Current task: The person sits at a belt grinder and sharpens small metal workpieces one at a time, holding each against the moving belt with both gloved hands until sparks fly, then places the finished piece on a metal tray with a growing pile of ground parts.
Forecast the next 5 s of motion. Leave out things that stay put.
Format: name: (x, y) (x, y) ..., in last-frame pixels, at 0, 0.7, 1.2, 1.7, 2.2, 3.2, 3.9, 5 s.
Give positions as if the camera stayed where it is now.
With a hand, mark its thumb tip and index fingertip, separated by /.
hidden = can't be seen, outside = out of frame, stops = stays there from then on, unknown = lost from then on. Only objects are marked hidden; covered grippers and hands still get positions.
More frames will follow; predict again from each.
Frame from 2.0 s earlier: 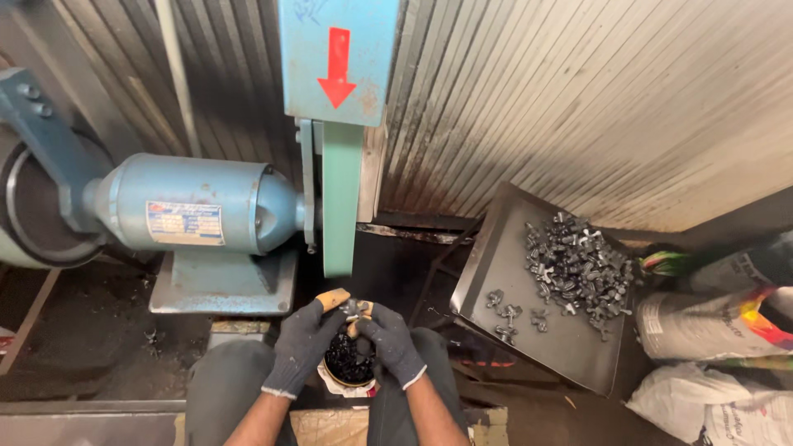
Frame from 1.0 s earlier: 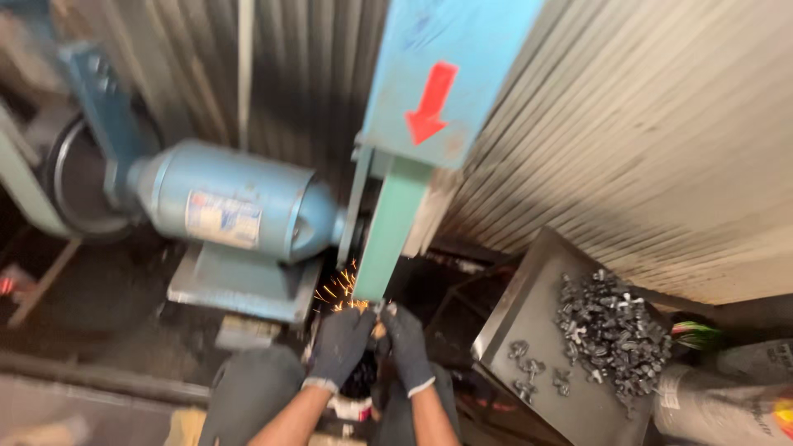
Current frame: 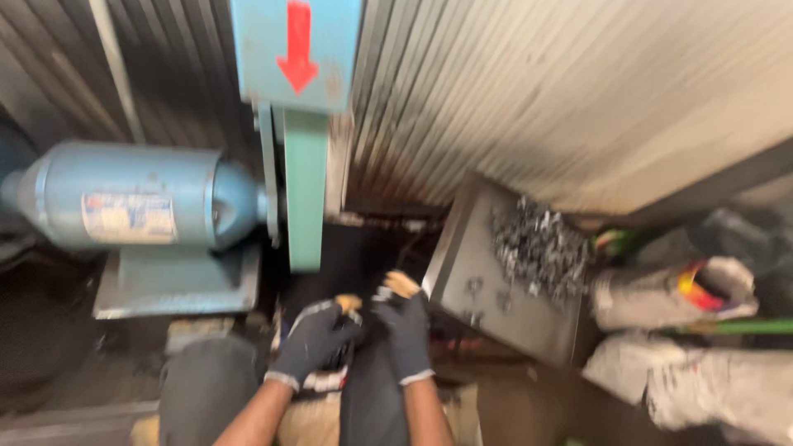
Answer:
small cross-shaped metal workpiece: (382, 295) (308, 298) (311, 283) (321, 273) (322, 294) (325, 305) (312, 290) (329, 292)
left hand: (350, 330)/(345, 316) (311, 302)/(304, 302) (310, 287)/(304, 296) (316, 287)/(317, 294) (320, 292)/(317, 285) (317, 288)/(327, 287) (306, 294)/(300, 300) (318, 297)/(315, 296)
right hand: (377, 292)/(395, 262) (307, 293)/(300, 284) (308, 287)/(303, 288) (322, 275)/(316, 279) (322, 290)/(319, 283) (325, 298)/(328, 285) (317, 288)/(311, 290) (348, 285)/(349, 274)

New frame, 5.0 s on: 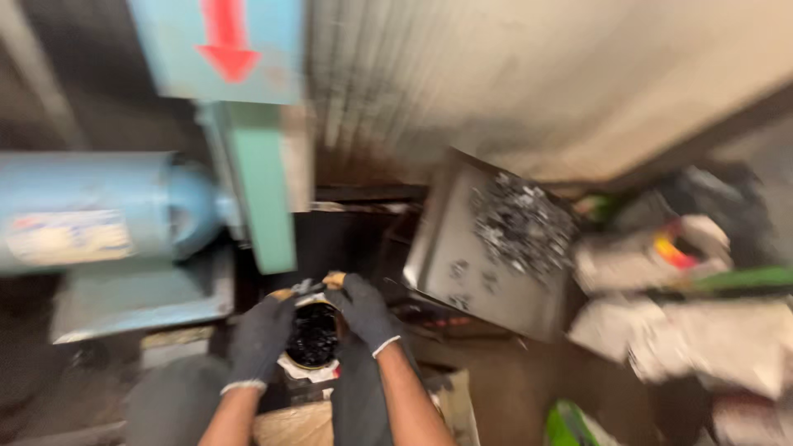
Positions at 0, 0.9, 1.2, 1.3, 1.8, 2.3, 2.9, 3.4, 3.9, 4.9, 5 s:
small cross-shaped metal workpiece: (458, 269) (315, 325) (310, 306) (298, 289) (281, 281) (299, 276) (301, 295) (287, 276) (299, 295) (295, 285) (302, 279)
left hand: (298, 294)/(295, 293) (318, 323)/(317, 309) (308, 313)/(299, 307) (303, 307)/(294, 303) (284, 287)/(287, 293) (295, 283)/(296, 290) (299, 293)/(296, 283) (286, 283)/(287, 294) (295, 286)/(299, 284) (294, 283)/(288, 298) (297, 280)/(290, 296)
right hand: (328, 280)/(328, 268) (307, 334)/(305, 302) (306, 320)/(297, 294) (295, 302)/(284, 282) (272, 273)/(274, 284) (289, 269)/(281, 270) (286, 292)/(282, 283) (282, 264)/(277, 266) (290, 293)/(287, 281) (297, 278)/(292, 285) (300, 274)/(293, 282)

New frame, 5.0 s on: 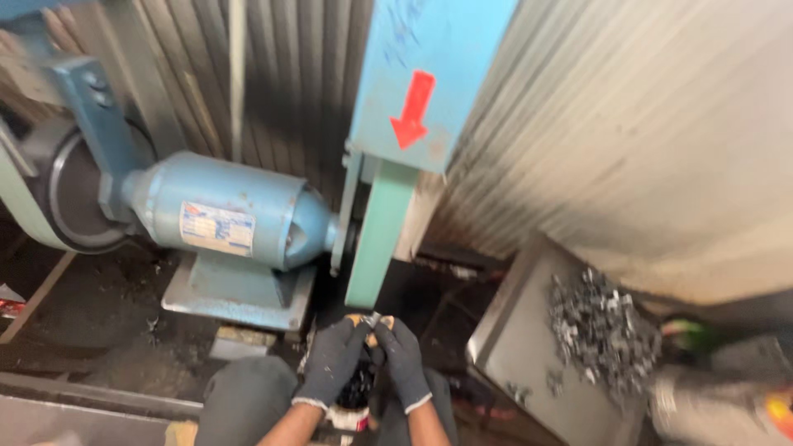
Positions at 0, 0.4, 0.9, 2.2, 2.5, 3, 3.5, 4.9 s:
small cross-shaped metal workpiece: (555, 383) (555, 383) (553, 371) (356, 315) (355, 319) (371, 311) (366, 336) (359, 332)
left hand: (366, 319)/(355, 332) (360, 322)/(356, 317) (379, 368)/(370, 365) (350, 324)/(347, 329) (357, 318)/(347, 332) (362, 323)/(356, 332) (365, 327)/(363, 325) (356, 331)/(349, 324)
right hand: (373, 315)/(365, 320) (383, 318)/(382, 304) (549, 359)/(551, 353) (354, 310)/(347, 315) (353, 321)/(354, 325) (370, 311)/(363, 311) (365, 326)/(356, 328) (361, 324)/(354, 336)

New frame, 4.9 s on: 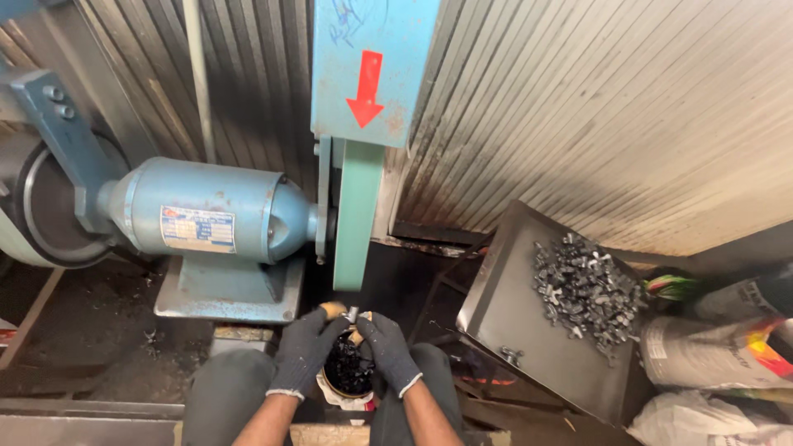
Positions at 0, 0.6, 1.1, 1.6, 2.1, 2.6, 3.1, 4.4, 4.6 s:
small cross-shaped metal workpiece: (351, 316) (355, 308) (362, 297) hidden hidden hidden hidden hidden hidden
small cross-shaped metal workpiece: (511, 357) (511, 357) (511, 357) (512, 344) (455, 333) (402, 323) (348, 313) (353, 318) (360, 316)
left hand: (348, 316)/(342, 311) (355, 309)/(346, 318) (350, 304)/(346, 303) (372, 339)/(368, 338) (356, 364)/(354, 364) (347, 345)/(346, 347) (349, 317)/(342, 316) (356, 313)/(351, 303) (358, 309)/(356, 302)
right hand: (351, 308)/(346, 320) (362, 308)/(355, 302) (362, 287)/(352, 289) (502, 326)/(522, 321) (378, 275)/(392, 258) (346, 331)/(338, 315) (350, 316)/(343, 302) (356, 312)/(354, 302) (355, 312)/(351, 309)

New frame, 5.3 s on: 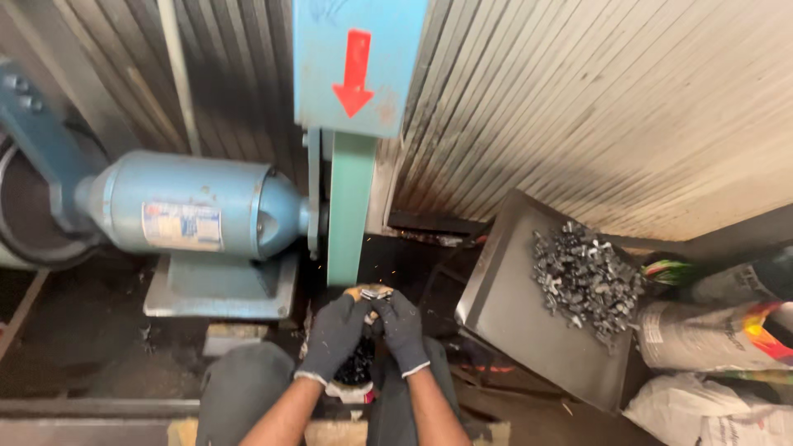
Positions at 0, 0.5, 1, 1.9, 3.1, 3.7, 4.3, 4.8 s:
small cross-shaped metal workpiece: (373, 292) (353, 315) (345, 295) hidden hidden hidden hidden hidden
small cross-shaped metal workpiece: hidden hidden hidden hidden (372, 351) (338, 297) (358, 296) (355, 320)
left hand: (357, 299)/(352, 303) (354, 309)/(345, 305) (349, 297)/(341, 304) (363, 342)/(354, 336) (370, 349)/(373, 336) (338, 303)/(333, 311) (352, 302)/(349, 306) (353, 311)/(351, 300)
right hand: (368, 291)/(363, 282) (351, 307)/(344, 313) (346, 290)/(341, 288) (516, 245)/(524, 238) (371, 354)/(377, 323) (334, 290)/(332, 299) (353, 295)/(343, 287) (351, 311)/(356, 290)

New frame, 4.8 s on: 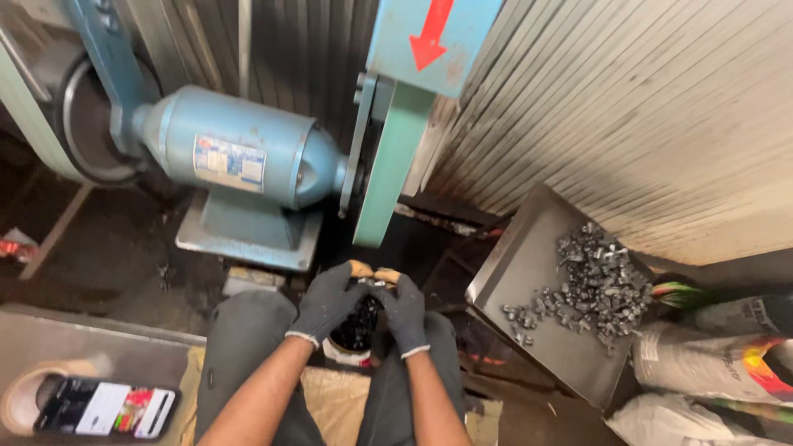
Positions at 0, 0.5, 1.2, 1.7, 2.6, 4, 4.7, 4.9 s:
small cross-shaped metal workpiece: (373, 282) (366, 258) (372, 272) (365, 260) (378, 262) hidden hidden hidden
left hand: (372, 274)/(371, 263) (364, 262)/(359, 267) (368, 266)/(372, 255) (366, 268)/(353, 276) (374, 269)/(370, 269) (369, 282)/(357, 282) (366, 269)/(365, 271) (369, 268)/(364, 268)
right hand: (371, 273)/(378, 254) (367, 252)/(361, 256) (367, 280)/(362, 262) (364, 244)/(355, 250) (388, 259)/(386, 249) (368, 276)/(364, 262) (362, 258)/(359, 254) (373, 257)/(365, 252)

